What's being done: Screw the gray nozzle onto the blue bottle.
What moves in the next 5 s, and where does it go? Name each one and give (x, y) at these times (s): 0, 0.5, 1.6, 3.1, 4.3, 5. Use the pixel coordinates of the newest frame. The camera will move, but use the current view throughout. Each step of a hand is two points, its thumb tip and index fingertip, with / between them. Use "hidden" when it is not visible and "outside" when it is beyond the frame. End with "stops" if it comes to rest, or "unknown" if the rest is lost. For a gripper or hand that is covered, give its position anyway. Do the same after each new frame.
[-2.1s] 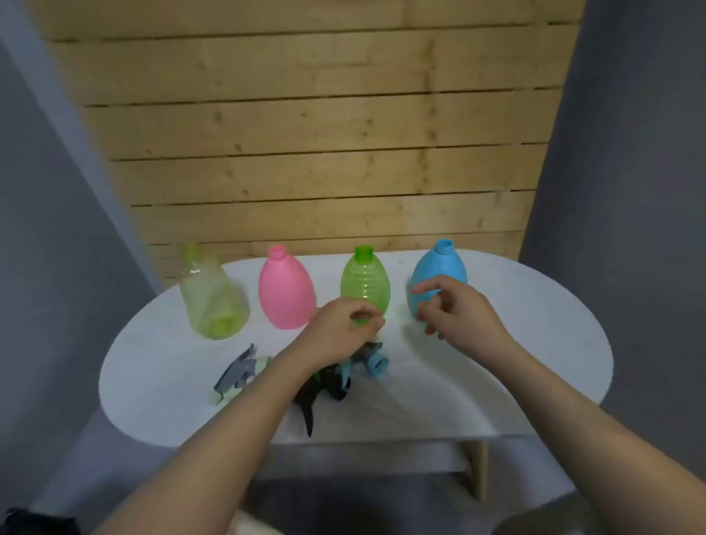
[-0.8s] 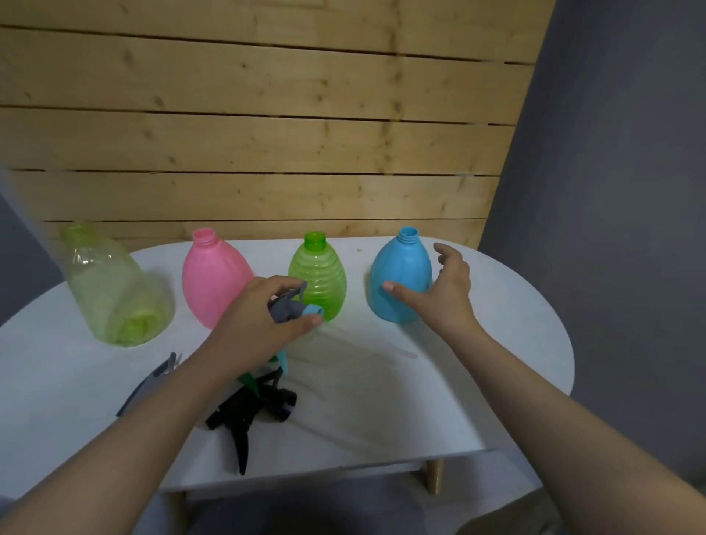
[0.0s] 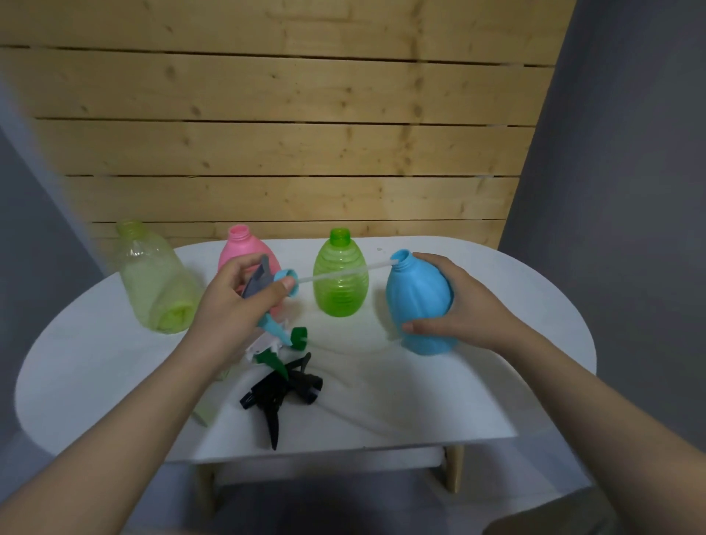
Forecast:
blue bottle: (420, 303) (411, 310) (395, 349) (374, 317) (366, 306) (374, 304)
gray spray nozzle with blue trigger: (259, 287) (251, 290) (301, 324) (277, 313) (267, 330) (277, 314)
left hand: (288, 276)/(275, 252) (288, 282)/(263, 244) (340, 327)/(338, 313) (321, 332)/(314, 303) (317, 310)/(313, 313) (324, 317)/(312, 293)
right hand: (401, 325)/(412, 256) (401, 350)/(399, 265) (384, 334)/(368, 286) (397, 279)/(392, 287) (399, 293)/(393, 264) (415, 276)/(394, 267)

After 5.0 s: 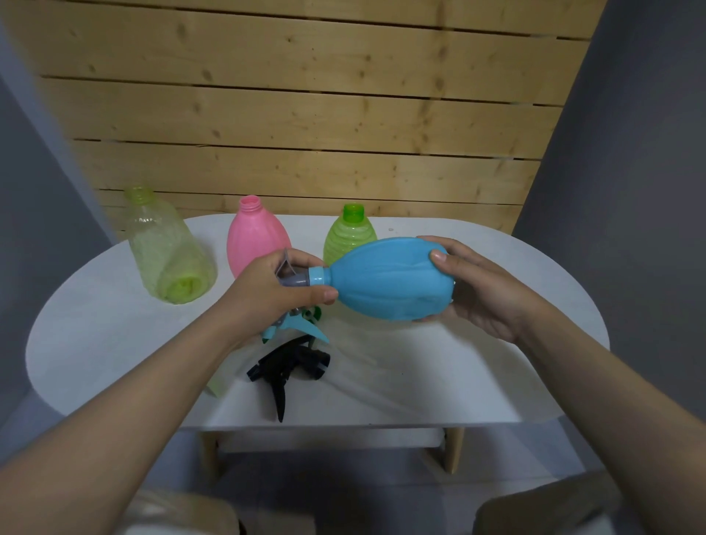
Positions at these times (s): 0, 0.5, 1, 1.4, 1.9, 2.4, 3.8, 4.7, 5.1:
blue bottle: (392, 279) (386, 277) (387, 288) (377, 290) (379, 290) (373, 289) (376, 289) stops
left hand: (336, 293)/(324, 269) (331, 296)/(322, 273) (334, 306)/(321, 275) (325, 303)/(313, 276) (324, 305)/(315, 277) (317, 303)/(309, 273) (321, 304)/(313, 277) (320, 303)/(313, 278) (320, 299)/(309, 273)
right hand: (432, 255)/(409, 246) (426, 284)/(408, 240) (433, 243)/(401, 282) (429, 250)/(404, 246) (423, 264)/(393, 280) (423, 270)/(397, 279) (417, 270)/(396, 272) (413, 279)/(398, 272) (420, 262)/(396, 275)

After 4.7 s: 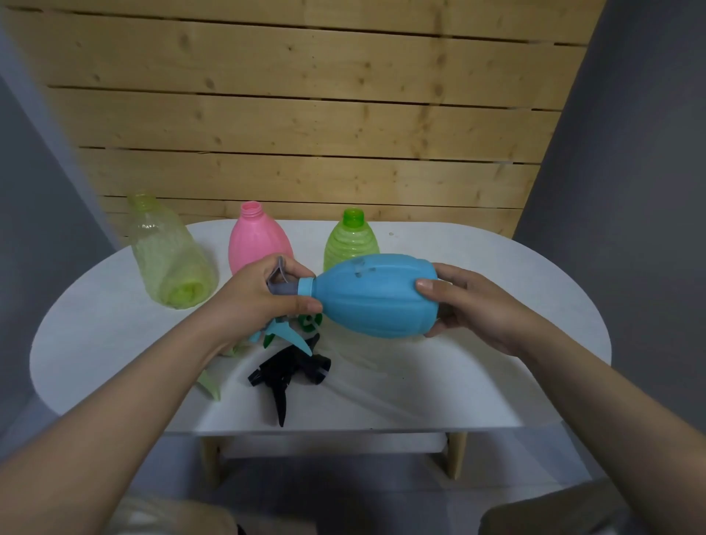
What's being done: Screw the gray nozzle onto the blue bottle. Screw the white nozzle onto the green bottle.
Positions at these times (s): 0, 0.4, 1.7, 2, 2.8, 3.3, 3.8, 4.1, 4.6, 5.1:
blue bottle: (377, 295) (379, 291) (437, 264) (451, 252) stops
gray spray nozzle with blue trigger: (279, 289) (276, 286) (453, 194) (460, 186) stops
ribbed green bottle: (352, 242) (352, 242) (352, 242) (352, 242) (352, 242) (352, 242) (352, 242) (340, 254) (372, 259) (433, 305)
white spray nozzle with green trigger: (303, 322) (303, 322) (303, 322) (303, 322) (316, 315) (299, 313) (281, 299) (251, 293) (226, 292) (244, 282)
left hand: (321, 307)/(313, 283) (321, 304)/(309, 278) (421, 238)/(410, 207) (429, 257)/(415, 225) (339, 319)/(335, 306) (323, 320)/(316, 294) (321, 319)/(314, 287) (297, 313)/(284, 269) (276, 292)/(278, 275) (283, 272)/(288, 253)
right hand: (412, 284)/(398, 276) (419, 267)/(396, 280) (421, 262)/(449, 228) (433, 249)/(458, 214) (411, 286)/(421, 283) (365, 294)/(376, 292) (360, 274)/(384, 250) (336, 263)/(371, 227) (368, 273)/(388, 217) (422, 322)/(423, 253)

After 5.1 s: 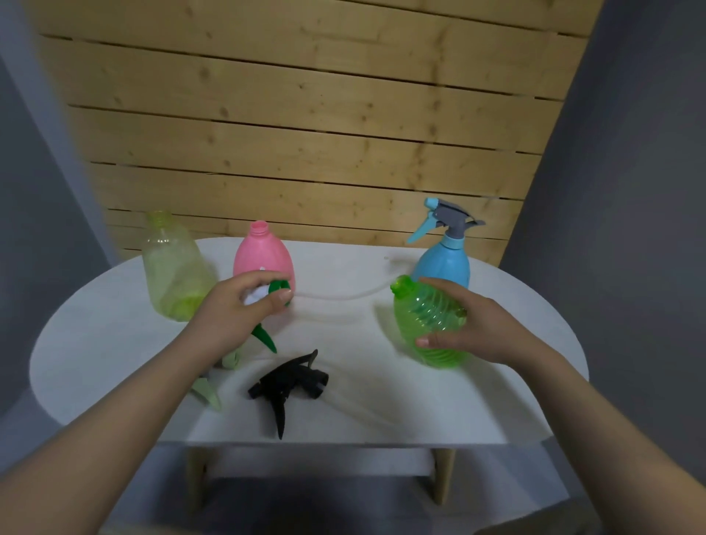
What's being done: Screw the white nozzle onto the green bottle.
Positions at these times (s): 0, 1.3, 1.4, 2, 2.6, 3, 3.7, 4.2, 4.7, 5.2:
ribbed green bottle: (429, 322) (405, 325) (394, 331) (408, 342) (406, 355) (379, 318) (376, 323) (372, 309) (374, 316) (374, 310)
white spray nozzle with green trigger: (258, 296) (279, 298) (292, 303) (286, 306) (318, 325) (290, 316) (286, 316) (283, 309) (283, 310) (281, 296)
left hand: (288, 288)/(293, 271) (318, 306)/(315, 272) (333, 316)/(329, 267) (329, 316)/(322, 298) (356, 342)/(356, 318) (325, 319)/(325, 301) (326, 319)/(320, 296) (319, 312)/(316, 291) (320, 318)/(318, 297) (330, 307)/(315, 292)
right hand: (416, 340)/(418, 276) (398, 358)/(389, 286) (391, 362)/(380, 291) (396, 359)/(382, 303) (384, 340)/(366, 323) (402, 309)/(389, 294) (396, 306)/(390, 282) (395, 324)/(392, 283) (395, 296)/(387, 306) (399, 291)/(380, 302)

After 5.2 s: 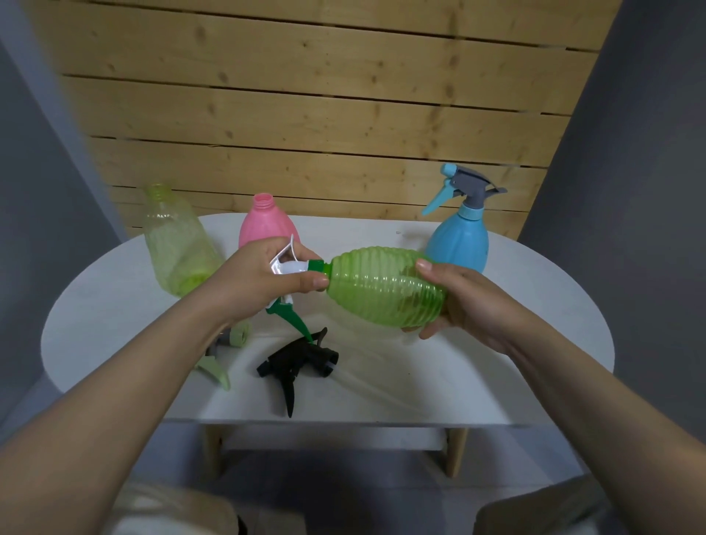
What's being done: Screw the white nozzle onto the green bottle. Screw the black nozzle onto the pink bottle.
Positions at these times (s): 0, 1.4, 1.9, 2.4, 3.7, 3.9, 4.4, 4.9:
ribbed green bottle: (386, 287) (358, 251) stops
white spray nozzle with green trigger: (286, 272) (363, 186) stops
pink bottle: (267, 226) (267, 226) (267, 226) (267, 226) (270, 248) (343, 278) (447, 320) (433, 321)
black spray nozzle: (293, 359) (293, 359) (294, 362) (287, 335) (194, 300) (213, 295) (241, 270) (256, 271)
left hand: (339, 284)/(323, 269) (324, 275)/(313, 258) (331, 356)/(316, 330) (330, 334)/(306, 319) (239, 305)/(228, 275) (261, 297)/(250, 272) (280, 260)/(266, 240) (298, 268)/(281, 239)
right hand: (413, 267)/(392, 278) (358, 265)/(385, 233) (371, 300)/(396, 278) (359, 310)/(366, 295) (274, 260)/(306, 207) (340, 284)/(356, 221) (430, 331)/(426, 268) (425, 339)/(413, 268)

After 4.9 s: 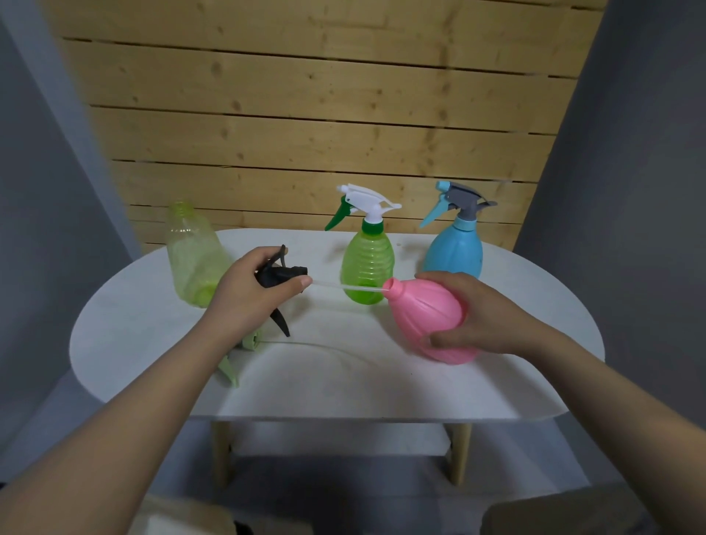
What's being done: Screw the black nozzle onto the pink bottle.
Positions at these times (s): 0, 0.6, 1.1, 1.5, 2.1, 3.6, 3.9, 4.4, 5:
pink bottle: (431, 319) (421, 340) (413, 328) (401, 298) (390, 289) (375, 303) stops
black spray nozzle: (271, 278) (331, 299) (321, 303) (310, 299) (292, 303) (286, 296) stops
left hand: (309, 275)/(292, 249) (367, 317)/(362, 291) (355, 317)/(356, 301) (342, 310)/(343, 289) (330, 288)/(332, 290) (322, 313)/(319, 294) stops
right hand: (425, 339)/(413, 275) (408, 346)/(388, 299) (411, 298)/(390, 280) (428, 265)/(403, 280) (433, 308)/(413, 258) (410, 278)/(391, 287) (405, 291)/(393, 286) (403, 310)/(392, 269) (401, 310)/(392, 276)

